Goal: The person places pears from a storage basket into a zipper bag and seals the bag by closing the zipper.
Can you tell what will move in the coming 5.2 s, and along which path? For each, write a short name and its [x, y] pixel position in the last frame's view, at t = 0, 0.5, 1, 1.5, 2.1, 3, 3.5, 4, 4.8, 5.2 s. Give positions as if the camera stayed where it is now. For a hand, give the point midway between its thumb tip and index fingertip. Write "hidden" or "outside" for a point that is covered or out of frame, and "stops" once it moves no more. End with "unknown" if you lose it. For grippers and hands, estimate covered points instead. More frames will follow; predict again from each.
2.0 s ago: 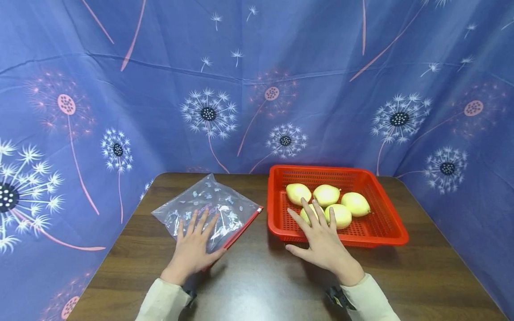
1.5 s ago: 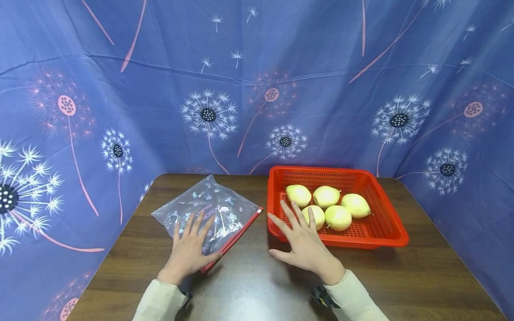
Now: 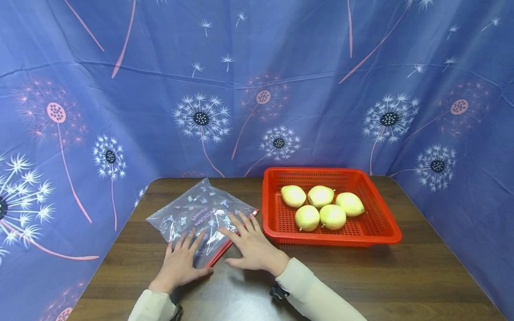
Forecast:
left hand: [212, 252] [213, 256] [212, 258] [209, 255] [204, 251] [182, 242] [174, 237] [167, 235] [162, 231] [159, 230]
right hand: [225, 247] [229, 247] [230, 248] [234, 250] [233, 247] [221, 241] [219, 240] [221, 236] [225, 226] [230, 221]

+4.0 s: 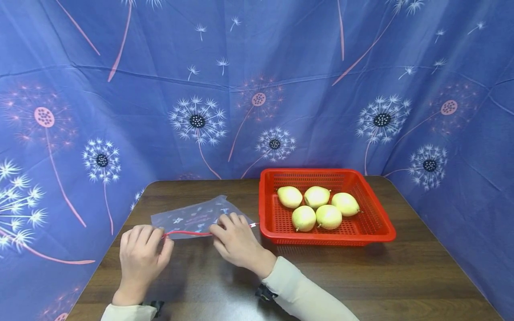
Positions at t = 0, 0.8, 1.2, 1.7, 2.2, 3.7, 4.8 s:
clear zipper bag with red seal: [198, 220] [196, 223] [195, 225] [198, 228] [205, 231] [241, 239] [253, 244]
left hand: [164, 236] [160, 232] [157, 232] [158, 233] [158, 229] [193, 208] [221, 202]
right hand: [218, 237] [223, 227] [227, 222] [237, 221] [249, 216] [283, 202] [300, 199]

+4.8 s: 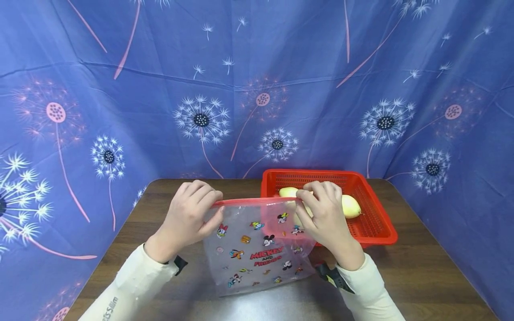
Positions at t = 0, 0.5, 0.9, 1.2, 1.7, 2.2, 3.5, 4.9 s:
clear zipper bag with red seal: [255, 244] [254, 245] [255, 245] [253, 248] [251, 252] [250, 255] [219, 248] [211, 214]
left hand: [224, 202] [243, 193] [253, 197] [257, 200] [266, 203] [265, 206] [212, 193] [220, 179]
right hand: [303, 200] [304, 202] [304, 202] [302, 203] [299, 204] [297, 203] [270, 199] [246, 181]

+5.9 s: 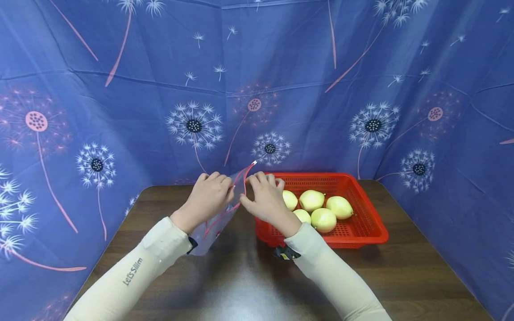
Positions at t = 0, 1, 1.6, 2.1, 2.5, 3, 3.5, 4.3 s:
clear zipper bag with red seal: [217, 218] [223, 212] [220, 214] [223, 218] [224, 217] [226, 217] stops
left hand: [232, 189] [213, 189] [213, 191] [222, 195] [213, 194] [205, 196] [200, 198] [216, 218]
right hand: [249, 191] [262, 200] [262, 205] [252, 200] [260, 203] [269, 208] stops

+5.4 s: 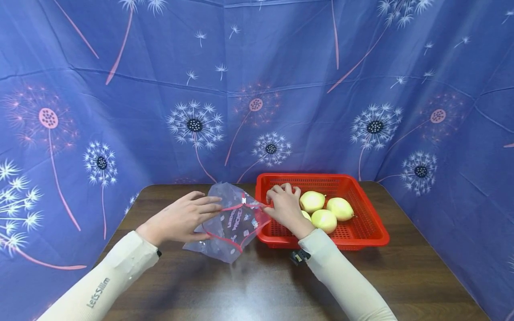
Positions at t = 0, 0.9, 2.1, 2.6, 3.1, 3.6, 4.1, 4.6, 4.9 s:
clear zipper bag with red seal: [228, 224] [225, 229] [206, 239] [201, 240] stops
left hand: [220, 227] [219, 233] [216, 234] [211, 233] stops
right hand: [270, 208] [268, 208] [250, 244] [249, 248] [248, 254] [244, 257] [247, 249] [262, 230] [271, 217]

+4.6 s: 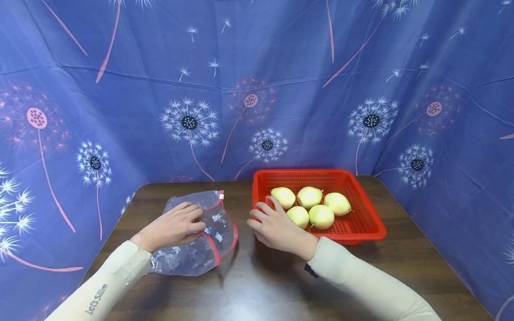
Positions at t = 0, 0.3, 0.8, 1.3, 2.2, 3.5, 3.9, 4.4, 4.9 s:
left hand: [205, 231] [205, 233] [207, 236] [210, 238] stops
right hand: [259, 228] [268, 214] [280, 203] [290, 198] [297, 200] [290, 198] [285, 198] [284, 201] [285, 202]

